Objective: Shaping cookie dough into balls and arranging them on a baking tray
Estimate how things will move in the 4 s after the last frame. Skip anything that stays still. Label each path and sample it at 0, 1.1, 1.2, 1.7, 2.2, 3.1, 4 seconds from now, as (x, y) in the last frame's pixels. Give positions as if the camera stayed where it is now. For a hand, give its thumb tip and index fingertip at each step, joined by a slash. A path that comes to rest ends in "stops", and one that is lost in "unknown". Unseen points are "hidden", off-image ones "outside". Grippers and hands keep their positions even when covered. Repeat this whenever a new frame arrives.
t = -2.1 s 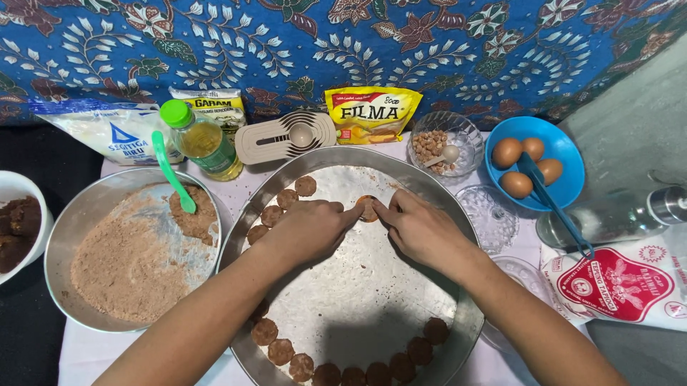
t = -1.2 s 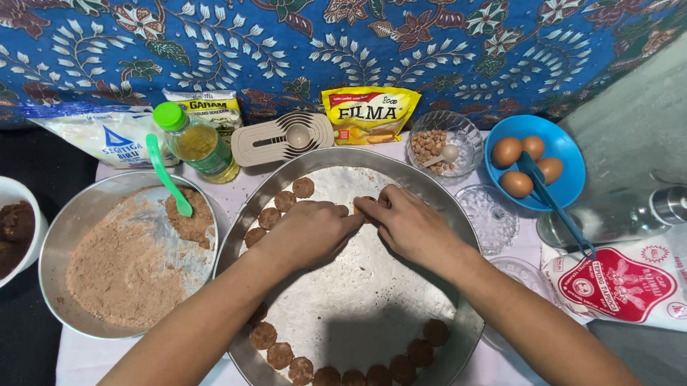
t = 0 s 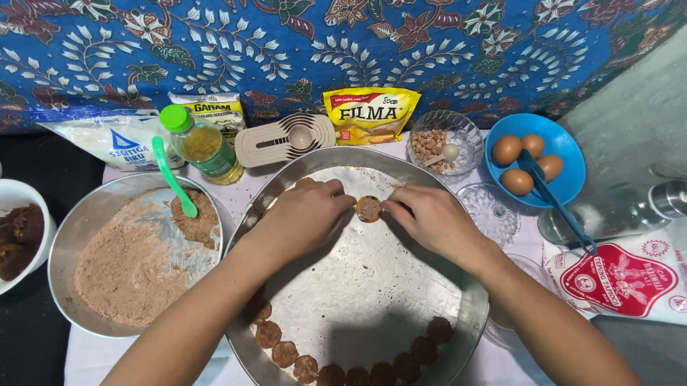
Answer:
left hand: (342, 215)/(348, 210) (365, 206)/(362, 200) (371, 204)/(360, 203) (363, 201)/(366, 200) (355, 209)/(355, 213) (348, 194)/(354, 191) (353, 207)/(353, 209)
right hand: (386, 206)/(389, 206) (385, 191)/(375, 174) (385, 192)/(373, 178) (384, 196)/(373, 186) (375, 223)/(369, 195) (386, 222)/(370, 210) (379, 219)/(366, 191)

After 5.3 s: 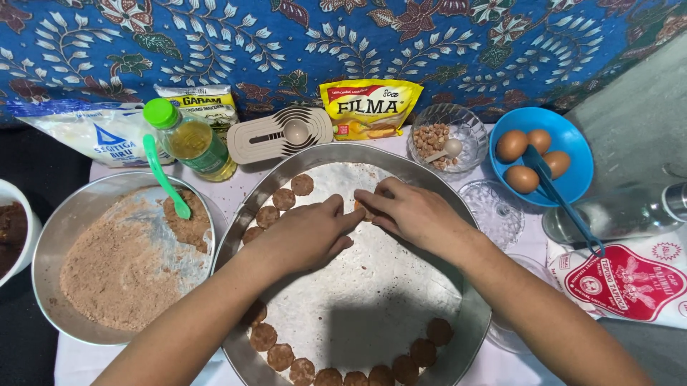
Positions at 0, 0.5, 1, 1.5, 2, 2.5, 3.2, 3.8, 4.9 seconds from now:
left hand: (350, 243)/(354, 224) (350, 240)/(353, 220) (352, 231)/(352, 217) (355, 243)/(366, 209) (368, 264)/(367, 211) (369, 260)/(368, 210) (372, 255)/(374, 208) stops

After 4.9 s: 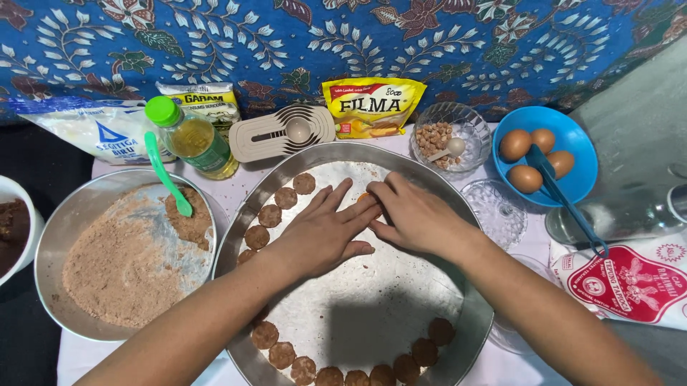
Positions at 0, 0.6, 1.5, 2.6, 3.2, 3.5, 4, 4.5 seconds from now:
left hand: (375, 250)/(379, 208) (372, 250)/(376, 207) (372, 253)/(376, 207) (372, 251)/(375, 209) (371, 252)/(373, 210) (371, 251)/(374, 209) (371, 241)/(373, 198) (347, 221)/(350, 220)
right hand: (373, 227)/(373, 193) (374, 223)/(376, 193) (372, 224)/(375, 198) (372, 225)/(374, 200) (373, 226)/(374, 200) (371, 225)/(374, 199) (381, 217)/(372, 180) (396, 237)/(386, 223)

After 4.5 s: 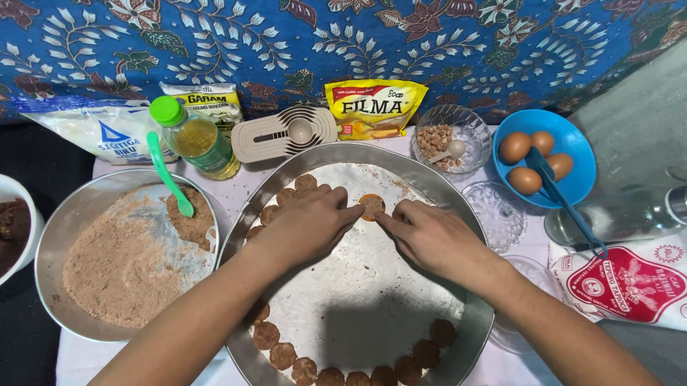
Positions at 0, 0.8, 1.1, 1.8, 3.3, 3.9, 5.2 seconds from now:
left hand: (348, 222)/(351, 220) (353, 236)/(365, 218) (354, 231)/(366, 217) (353, 228)/(365, 218) (346, 208)/(344, 202) (344, 213)/(344, 207) (349, 216)/(347, 213)
right hand: (397, 237)/(386, 223) (401, 232)/(381, 202) (399, 228)/(382, 202) (399, 226)/(380, 196) (390, 222)/(381, 188) (376, 224)/(373, 193) (374, 221)/(374, 193)

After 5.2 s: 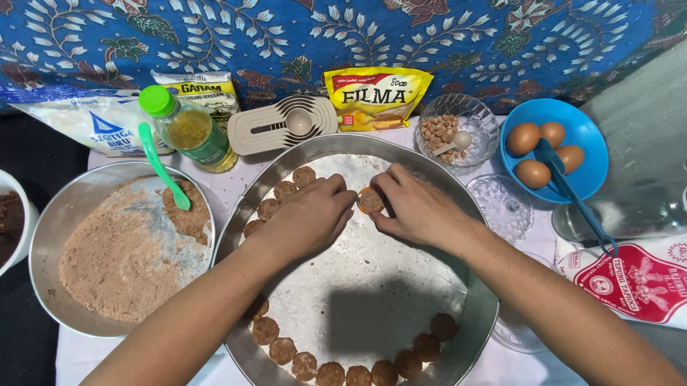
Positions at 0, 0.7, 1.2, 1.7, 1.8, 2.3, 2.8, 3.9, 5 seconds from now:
left hand: (349, 211)/(347, 208) (349, 211)/(347, 210) (348, 212)/(347, 210) (348, 212)/(347, 211) (349, 212)/(347, 211) (361, 220)/(361, 205) (362, 223)/(365, 201) (373, 227)/(368, 200) (367, 226)/(363, 199)

